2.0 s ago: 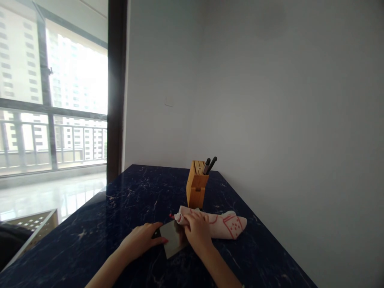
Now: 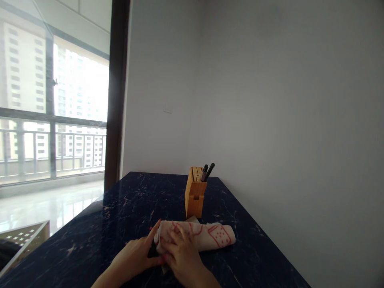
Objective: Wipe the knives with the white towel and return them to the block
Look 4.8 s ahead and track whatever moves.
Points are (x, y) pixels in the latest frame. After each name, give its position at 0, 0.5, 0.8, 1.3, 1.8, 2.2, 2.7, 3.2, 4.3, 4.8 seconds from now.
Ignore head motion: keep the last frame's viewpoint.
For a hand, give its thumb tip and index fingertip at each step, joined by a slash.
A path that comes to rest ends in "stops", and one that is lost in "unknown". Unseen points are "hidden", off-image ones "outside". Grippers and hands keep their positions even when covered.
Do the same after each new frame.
steel cleaver with black handle: (172, 245) (171, 247) (172, 249) (173, 249) (169, 240) (166, 243) (164, 248) (167, 246) stops
white towel with red pattern: (198, 237) (217, 234) (224, 237) (202, 244) (218, 237) (208, 237) (206, 241) (213, 242) (195, 250) (218, 237)
left hand: (160, 257)/(159, 221) (160, 258)/(160, 221) (161, 259)/(160, 220) (160, 260)/(160, 218) (158, 246)/(160, 222) (156, 247)/(153, 236) (151, 236)/(155, 238) (151, 237)/(153, 239) (145, 243)/(152, 239) (149, 237)/(152, 238)
right hand: (166, 253)/(160, 243) (186, 231)/(183, 222) (194, 228)/(189, 226) (170, 259)/(162, 242) (193, 226)/(187, 213) (177, 241)/(174, 224) (170, 255)/(169, 233) (187, 269)/(179, 249) outside/(157, 260) (184, 249)/(187, 222)

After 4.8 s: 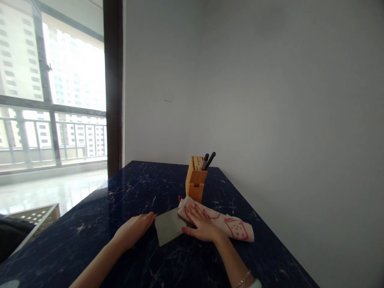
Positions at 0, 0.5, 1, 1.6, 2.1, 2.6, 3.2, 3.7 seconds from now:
white towel with red pattern: (217, 221) (204, 222) (220, 219) (203, 229) (205, 226) (198, 226) (217, 221) (226, 224)
right hand: (185, 230)/(187, 207) (168, 233)/(173, 209) (189, 219)/(191, 206) (179, 269)/(170, 241) (171, 243)/(173, 218) (160, 239)/(164, 216) (185, 226)/(187, 205) (201, 239)/(194, 229)

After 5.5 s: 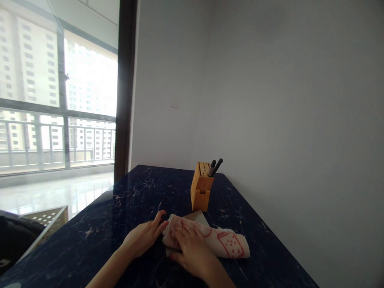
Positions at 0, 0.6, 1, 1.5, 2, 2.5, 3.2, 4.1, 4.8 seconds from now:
steel cleaver with black handle: (177, 233) (177, 239) (180, 236) (187, 222) (191, 220) (193, 215) stops
white towel with red pattern: (209, 239) (228, 240) (229, 240) (225, 244) (219, 246) (221, 250) (224, 254) (226, 258) (229, 263)
left hand: (164, 224)/(166, 213) (165, 243)/(163, 241) (168, 241)/(166, 234) (175, 235)/(173, 235) (174, 234)/(175, 231) (173, 233)/(172, 229) stops
right hand: (171, 253)/(171, 228) (194, 227)/(191, 223) (197, 220)/(195, 217) (190, 225)/(189, 225) (183, 227)/(179, 224) (183, 229)/(179, 230) stops

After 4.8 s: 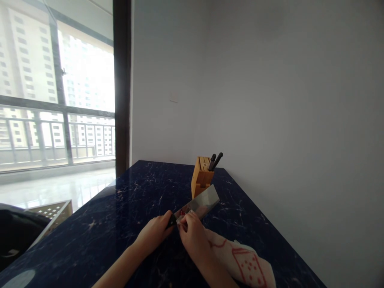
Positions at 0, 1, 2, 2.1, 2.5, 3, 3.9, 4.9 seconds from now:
steel cleaver with black handle: (192, 208) (192, 209) (193, 209) (193, 208) (193, 208) (193, 209) (174, 192) (163, 182)
left hand: (172, 226)/(171, 223) (172, 226)/(173, 222) (172, 227)/(173, 222) (172, 227)/(173, 222) (172, 226)/(173, 222) (172, 227)/(172, 224) (165, 210)/(162, 212) (164, 207)/(165, 202)
right hand: (184, 222)/(180, 226) (182, 220)/(178, 222) (183, 222)/(178, 223) (183, 221)/(178, 224) (182, 221)/(177, 223) (182, 223)/(178, 224) (190, 228)/(187, 229) (186, 240)/(179, 236)

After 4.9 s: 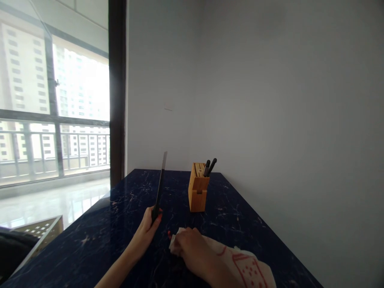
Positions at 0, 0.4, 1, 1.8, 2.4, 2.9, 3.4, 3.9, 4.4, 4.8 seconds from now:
steel cleaver with black handle: (160, 190) (167, 192) (178, 206) (181, 221) (182, 225) stops
white towel with red pattern: (226, 258) (226, 254) (225, 219) (243, 219) (226, 224) (215, 230) (225, 234) (228, 235) (232, 238) (224, 235)
left hand: (160, 216)/(161, 211) (166, 221)/(161, 221) (165, 229)/(162, 228) (167, 239)/(162, 238) (174, 245)/(164, 241) (175, 239)/(167, 243) (177, 241)/(169, 242) (176, 246)/(171, 237) (177, 246)/(170, 241) (177, 245)/(170, 243)
right hand: (184, 249)/(177, 246) (212, 242)/(201, 239) (201, 226)/(195, 220) (227, 206)/(229, 205) (200, 217)/(198, 213) (187, 232)/(184, 225) (194, 226)/(190, 220) (196, 219)/(195, 210) (201, 218)/(198, 206) (197, 223)/(192, 210)

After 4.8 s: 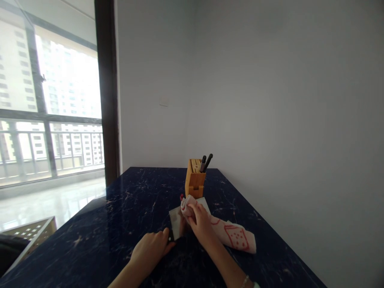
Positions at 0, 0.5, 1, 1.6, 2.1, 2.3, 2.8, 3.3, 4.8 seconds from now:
white towel with red pattern: (220, 230) (215, 231) (216, 234) (220, 235) (224, 237) (225, 237) (224, 242) (225, 241) (231, 249)
right hand: (194, 218)/(188, 206) (190, 222)/(183, 208) (188, 223)/(181, 211) (190, 221)/(186, 205) (194, 220)/(190, 204) (194, 220)/(189, 204) (193, 220)/(189, 205) (194, 222)/(188, 209) (196, 218)/(192, 211)

